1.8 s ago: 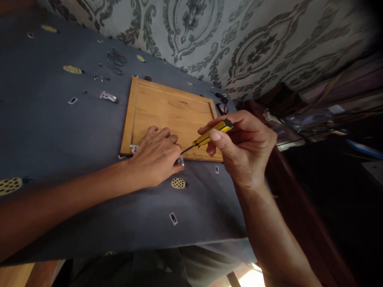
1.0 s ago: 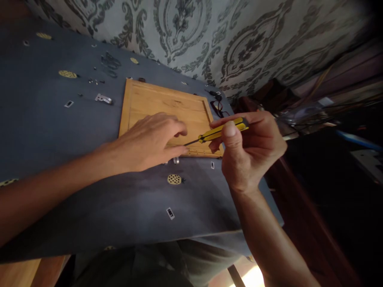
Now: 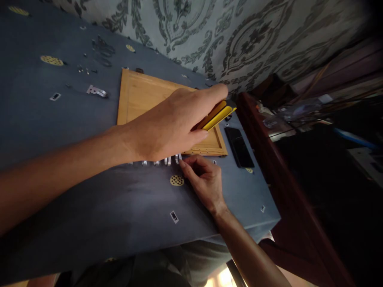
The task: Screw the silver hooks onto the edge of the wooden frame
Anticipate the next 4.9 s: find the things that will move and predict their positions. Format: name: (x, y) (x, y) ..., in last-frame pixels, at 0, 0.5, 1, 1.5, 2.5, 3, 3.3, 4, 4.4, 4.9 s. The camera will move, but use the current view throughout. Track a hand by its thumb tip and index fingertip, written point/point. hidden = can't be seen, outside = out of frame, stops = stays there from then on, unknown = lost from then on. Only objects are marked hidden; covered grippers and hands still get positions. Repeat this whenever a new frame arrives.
yellow and black screwdriver: (212, 120) (210, 125) (210, 126) (212, 130) hidden hidden hidden hidden hidden hidden
left hand: (199, 126)/(207, 122) (198, 131)/(203, 125) (195, 131)/(202, 125) (197, 136)/(203, 136) (236, 110)/(224, 128) (222, 102)/(214, 119) (223, 100)/(213, 115) (226, 101)/(215, 119) (227, 101)/(216, 119) (219, 101)/(215, 117)
right hand: (180, 161)/(181, 170) (179, 162)/(181, 170) (179, 162)/(182, 170) (199, 148)/(198, 143) (205, 125)/(237, 88) (166, 168)/(183, 147) (166, 165)/(186, 139) (169, 162)/(182, 140) stops

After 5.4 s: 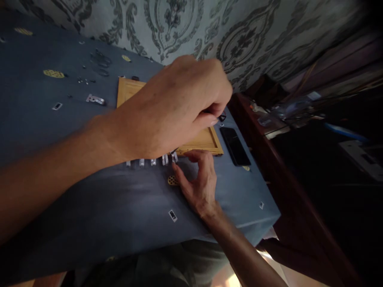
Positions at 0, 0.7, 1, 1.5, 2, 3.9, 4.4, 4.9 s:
yellow and black screwdriver: hidden (196, 134) (196, 134) (195, 134) hidden hidden (181, 128) (179, 128)
left hand: (204, 106)/(202, 120) (224, 122)/(208, 123) (203, 108)/(193, 122) (208, 108)/(195, 119) unknown
right hand: (174, 163)/(180, 155) (174, 162)/(176, 169) stops

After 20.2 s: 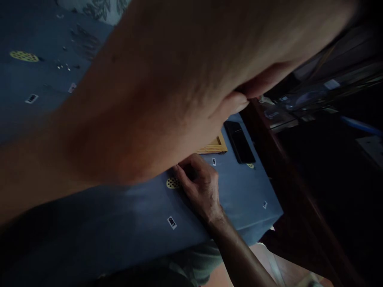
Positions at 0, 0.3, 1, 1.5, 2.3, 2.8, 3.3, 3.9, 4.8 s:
yellow and black screwdriver: hidden hidden (266, 102) (233, 126) (227, 125) (223, 134) (217, 125) (231, 127) (255, 131)
right hand: (175, 163)/(177, 171) (176, 164)/(176, 170) (210, 139)/(218, 123) (213, 138)/(217, 122) (207, 137)/(210, 122) (192, 144)/(195, 135) (190, 143)/(191, 139) (191, 138)/(202, 149) (216, 135)/(212, 134)

